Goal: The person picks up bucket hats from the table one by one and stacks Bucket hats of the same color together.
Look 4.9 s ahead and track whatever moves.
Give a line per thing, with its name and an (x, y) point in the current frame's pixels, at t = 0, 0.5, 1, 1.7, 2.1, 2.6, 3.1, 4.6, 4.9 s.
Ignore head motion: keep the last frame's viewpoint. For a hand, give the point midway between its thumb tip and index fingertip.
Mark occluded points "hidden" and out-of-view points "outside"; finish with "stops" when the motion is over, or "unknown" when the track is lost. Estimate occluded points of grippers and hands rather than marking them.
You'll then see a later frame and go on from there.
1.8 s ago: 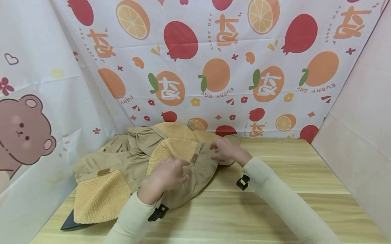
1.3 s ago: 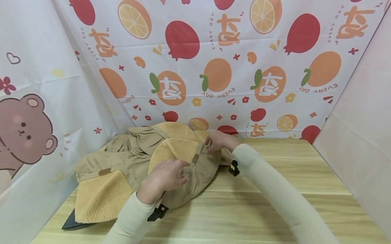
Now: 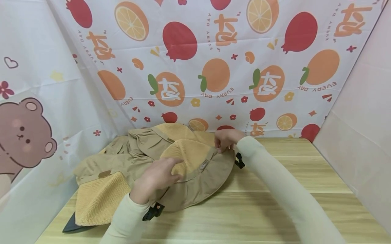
khaki bucket hat with yellow crown: (195, 167) (202, 168) (208, 169) (220, 162) (242, 156) (263, 153) (276, 158) (283, 157) (281, 156)
left hand: (172, 170) (160, 166) (161, 179) (172, 164) (195, 158) (218, 153) (231, 153) (243, 156) (241, 156)
right hand: (210, 152) (222, 153) (229, 154) (243, 151) (264, 149) (287, 148) unknown

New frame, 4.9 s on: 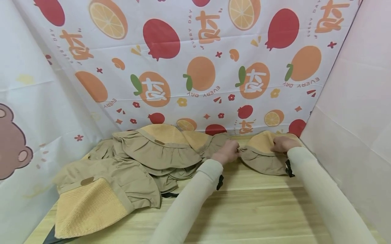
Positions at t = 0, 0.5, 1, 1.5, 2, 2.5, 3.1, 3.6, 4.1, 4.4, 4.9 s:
left hand: (229, 155) (225, 158) (214, 165) (193, 180) (181, 187) (177, 190) (175, 189) stops
right hand: (265, 151) (261, 150) (237, 154) (222, 165) (205, 166) (188, 160) (183, 154) (180, 153) (183, 156) (184, 153) (185, 148)

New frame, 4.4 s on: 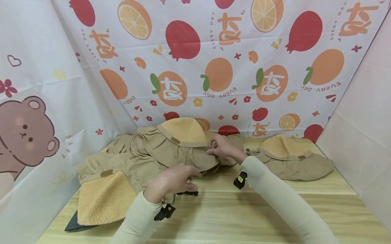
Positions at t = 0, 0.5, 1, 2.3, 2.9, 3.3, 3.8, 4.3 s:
khaki bucket hat with yellow crown: (181, 144) (179, 139) (193, 141) (224, 162) (229, 168) (229, 173) (229, 173) (232, 170)
left hand: (189, 185) (188, 185) (187, 183) (176, 160) (177, 155) (179, 169) (175, 173) (179, 171)
right hand: (199, 152) (200, 146) (214, 146) (247, 162) (257, 168) (258, 169) (259, 167) (262, 163)

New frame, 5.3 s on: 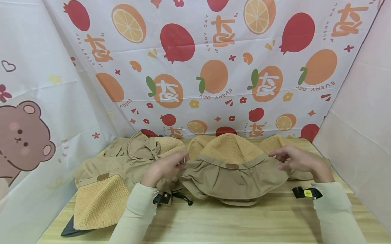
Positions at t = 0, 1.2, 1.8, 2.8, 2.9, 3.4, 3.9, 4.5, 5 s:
khaki bucket hat with yellow crown: (232, 168) (265, 156) (283, 148) (291, 150) (292, 149) (290, 150) (288, 151) stops
left hand: (177, 167) (209, 153) (227, 143) (243, 144) (243, 143) (243, 145) (241, 148) (244, 147) (241, 151)
right hand: (263, 163) (295, 152) (317, 139) (324, 139) (325, 140) (322, 139) (307, 142) (274, 144) (270, 147)

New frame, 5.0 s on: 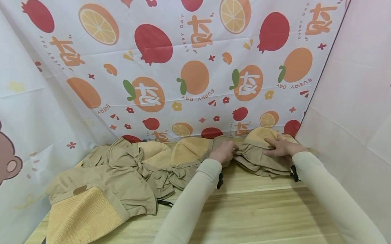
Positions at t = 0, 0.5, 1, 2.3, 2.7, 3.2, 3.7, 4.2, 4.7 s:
left hand: (226, 151) (224, 153) (222, 153) (183, 156) (175, 159) (166, 159) (159, 167) (162, 168) (163, 164)
right hand: (255, 146) (254, 147) (254, 147) (232, 155) (224, 163) (223, 167) (224, 168) stops

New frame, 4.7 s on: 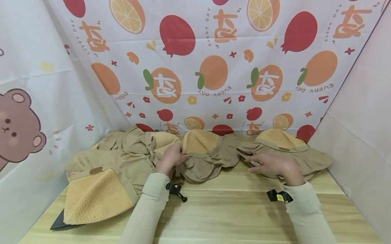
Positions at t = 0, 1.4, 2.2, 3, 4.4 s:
khaki bucket hat with yellow crown: (207, 152) (196, 152) (196, 147) (195, 146) (208, 159)
left hand: (175, 155) (161, 147) (159, 138) (153, 136) (164, 141)

